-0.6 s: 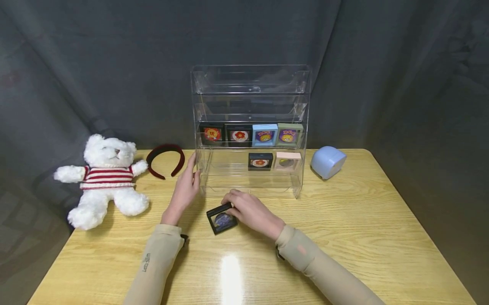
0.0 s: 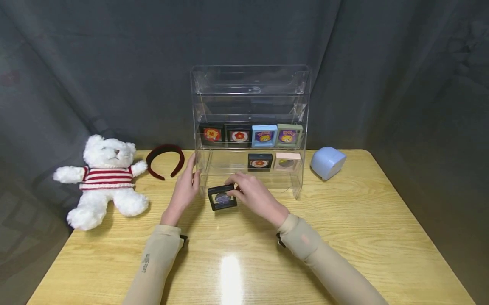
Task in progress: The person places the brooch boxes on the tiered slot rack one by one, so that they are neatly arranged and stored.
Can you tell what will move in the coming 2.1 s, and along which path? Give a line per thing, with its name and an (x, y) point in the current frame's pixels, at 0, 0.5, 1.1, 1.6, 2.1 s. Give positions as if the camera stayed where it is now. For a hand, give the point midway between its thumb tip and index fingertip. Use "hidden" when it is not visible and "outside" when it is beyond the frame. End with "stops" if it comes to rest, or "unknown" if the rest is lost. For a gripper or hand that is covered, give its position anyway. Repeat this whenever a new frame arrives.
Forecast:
black box with purple brooch: (222, 197) (229, 165) (233, 158) stops
right hand: (228, 190) (237, 160) (239, 152) (238, 157) (239, 156)

